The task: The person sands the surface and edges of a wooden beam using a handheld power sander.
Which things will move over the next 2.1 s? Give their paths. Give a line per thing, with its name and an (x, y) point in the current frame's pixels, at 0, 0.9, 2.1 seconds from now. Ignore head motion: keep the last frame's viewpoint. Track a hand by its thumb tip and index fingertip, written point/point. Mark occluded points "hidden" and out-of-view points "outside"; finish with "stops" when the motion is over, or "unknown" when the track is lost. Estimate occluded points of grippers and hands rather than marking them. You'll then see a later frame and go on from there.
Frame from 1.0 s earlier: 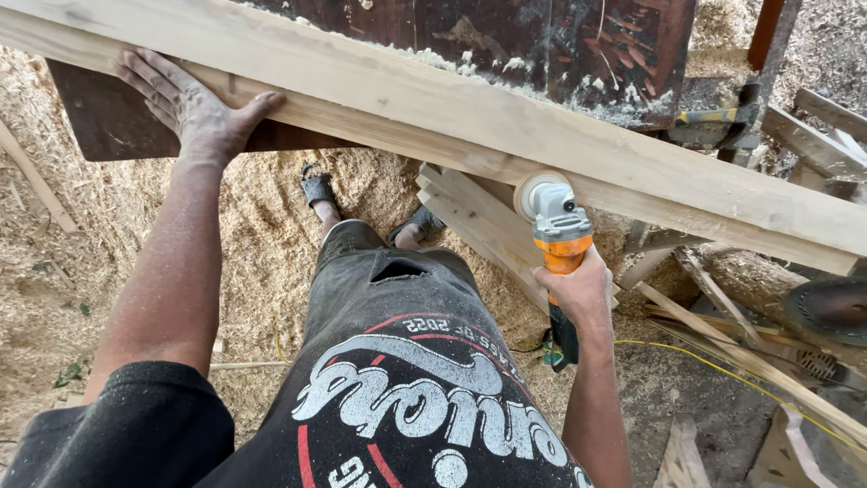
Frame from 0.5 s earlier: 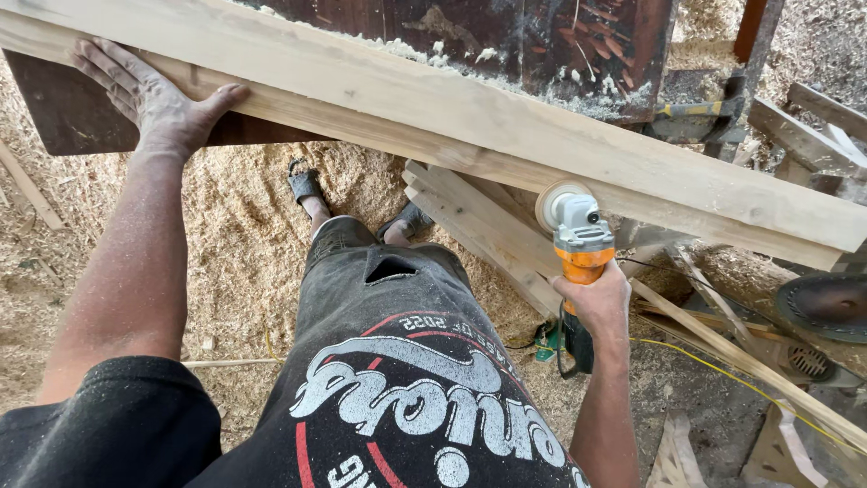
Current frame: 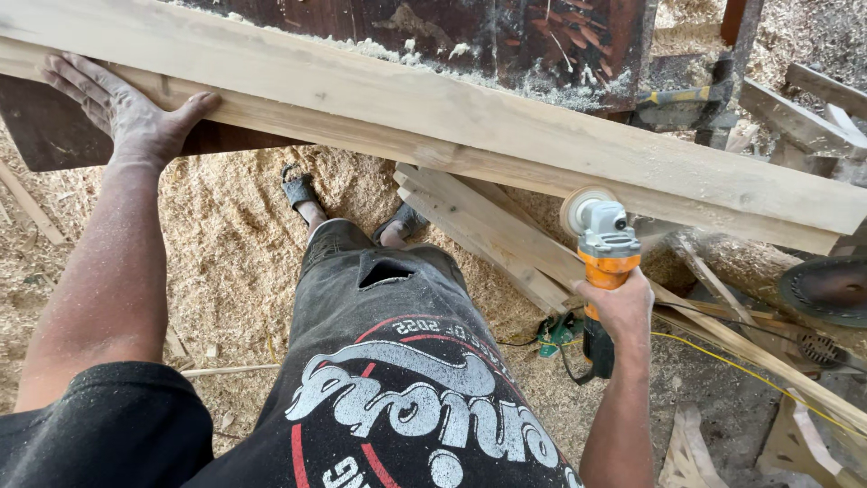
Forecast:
orange and grey angle grinder sander: (608, 259) (711, 276) (604, 244)
right hand: (578, 284)/(605, 267) (675, 281)/(693, 275) (576, 269)/(600, 251)

